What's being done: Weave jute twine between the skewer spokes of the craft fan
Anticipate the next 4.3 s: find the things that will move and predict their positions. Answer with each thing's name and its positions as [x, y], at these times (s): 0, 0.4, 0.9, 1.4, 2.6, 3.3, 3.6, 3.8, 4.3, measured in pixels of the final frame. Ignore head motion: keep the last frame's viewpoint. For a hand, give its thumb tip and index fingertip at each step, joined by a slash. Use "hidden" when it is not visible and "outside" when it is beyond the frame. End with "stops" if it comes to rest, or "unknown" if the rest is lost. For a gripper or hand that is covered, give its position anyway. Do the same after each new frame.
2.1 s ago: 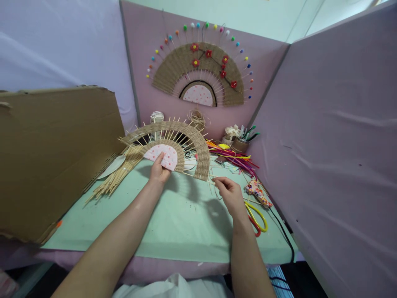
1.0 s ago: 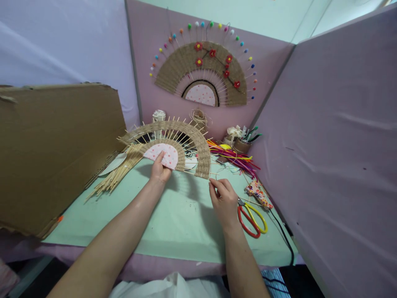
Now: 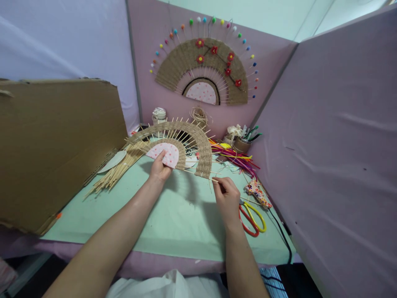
woven jute and skewer craft fan: [172, 146] [173, 147] [174, 144] [178, 147] [178, 147] [180, 149] [180, 148] [178, 149] [175, 155]
left hand: [165, 151]/[167, 145] [169, 151]/[168, 145] [167, 150]/[169, 144] [171, 152]/[173, 147] [169, 152]/[172, 148] [173, 153]/[176, 148] [172, 151]/[175, 145] [169, 151]/[171, 145] [165, 156]/[170, 151]
right hand: [215, 181]/[211, 181] [218, 181]/[219, 184] [217, 181]/[217, 184] [217, 181]/[216, 185] [210, 183]/[210, 189] [222, 180]/[220, 183] [220, 180]/[220, 182] [213, 181]/[212, 185] [208, 183]/[207, 187]

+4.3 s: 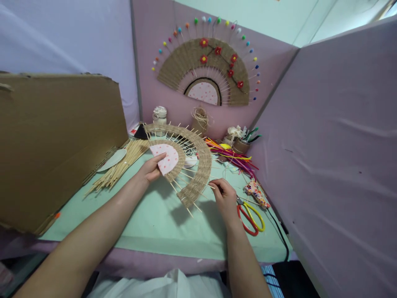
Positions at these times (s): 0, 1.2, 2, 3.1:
woven jute and skewer craft fan: [177, 155] [178, 165] [180, 168] [182, 172]
jute twine strand: [211, 185] [214, 183] [216, 182] [217, 178]
left hand: [167, 155]/[171, 151] [165, 160]/[170, 153] [166, 160]/[170, 156] [166, 164]/[173, 161]
right hand: [211, 183]/[209, 187] [218, 182]/[216, 184] [218, 182]/[217, 184] [216, 180]/[213, 180]

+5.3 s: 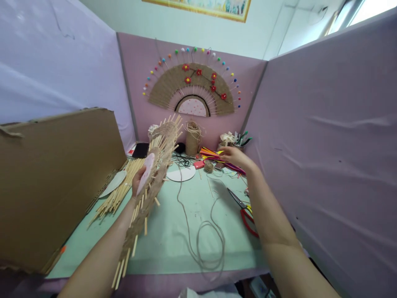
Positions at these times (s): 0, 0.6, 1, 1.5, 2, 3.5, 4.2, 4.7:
woven jute and skewer craft fan: hidden [158, 174] [159, 174] [160, 174] [164, 176] [169, 175] stops
jute twine strand: [210, 236] [210, 236] [210, 236] [210, 236] hidden [204, 165] [203, 157] [201, 156]
small jute twine ball: [208, 166] [227, 148] hidden hidden hidden hidden hidden hidden
right hand: [218, 159]/[216, 154] [220, 152]/[229, 142] unknown

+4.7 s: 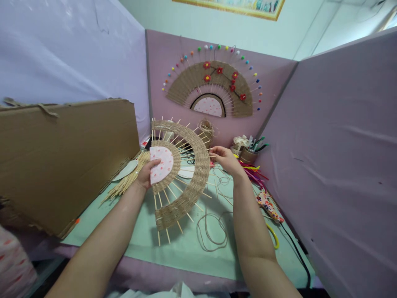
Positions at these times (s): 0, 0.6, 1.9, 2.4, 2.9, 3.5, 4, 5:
woven jute and skewer craft fan: [177, 169] [177, 171] [178, 176] [178, 179] [180, 182] [177, 185] [180, 186] [188, 205]
jute twine strand: [211, 155] [211, 155] [213, 153] [216, 153] [219, 154] [216, 153] [216, 151] [223, 158]
left hand: [161, 161]/[167, 158] [161, 163]/[168, 159] [162, 167]/[169, 164] [163, 169]/[170, 164] [165, 172]/[172, 168] [163, 168]/[170, 166] [167, 172]/[175, 170] [177, 187]/[182, 187]
right hand: [209, 154]/[210, 154] [212, 152]/[212, 153] [212, 151]/[214, 152] [215, 151]/[218, 150] [218, 152]/[219, 153] [213, 152]/[213, 153] [214, 150]/[213, 152] [224, 157]/[224, 156]

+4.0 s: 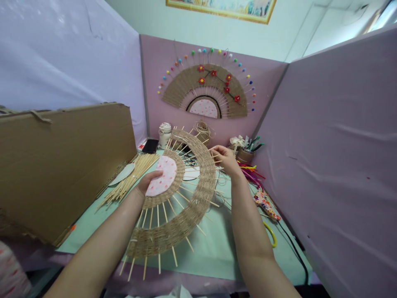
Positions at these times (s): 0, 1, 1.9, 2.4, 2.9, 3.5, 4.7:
woven jute and skewer craft fan: [178, 188] [186, 207] [184, 206] [186, 214] [188, 217] [190, 221] [193, 225]
jute twine strand: [213, 152] [220, 158] [215, 157] [216, 155] [216, 156] [217, 158] [212, 154]
left hand: [164, 174]/[173, 172] [175, 190]/[179, 189] [173, 186]/[179, 184] [177, 186]/[181, 190] [180, 189]/[183, 190] [181, 194]/[185, 196] [184, 197]/[188, 199]
right hand: [210, 151]/[210, 153] [220, 158]/[221, 157] [213, 158]/[213, 157] [216, 155]/[217, 153] [216, 156]/[217, 156] [216, 159]/[216, 159] [212, 154]/[213, 152]

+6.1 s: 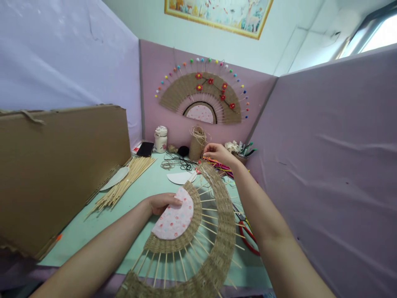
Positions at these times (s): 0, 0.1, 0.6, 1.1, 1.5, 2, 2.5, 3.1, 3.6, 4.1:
jute twine strand: [204, 155] [205, 155] [210, 156] [209, 159] [204, 157] [202, 156] [207, 154] [213, 156] [215, 160] [206, 156]
left hand: [181, 205]/[186, 206] [181, 205]/[186, 206] [182, 206]/[186, 207] [182, 206]/[186, 207] [182, 206]/[185, 207] [182, 207]/[186, 207] [184, 209]/[188, 208] [183, 208]/[187, 208] [183, 208]/[187, 206] [191, 164]/[193, 164]
right hand: [203, 155]/[205, 154] [204, 154]/[207, 154] [211, 151]/[208, 157] [209, 160]/[207, 164] [203, 157]/[203, 160] [203, 157]/[203, 158] [208, 154]/[209, 156] [214, 156]/[213, 158] [217, 156]/[210, 165] [208, 151]/[199, 161]

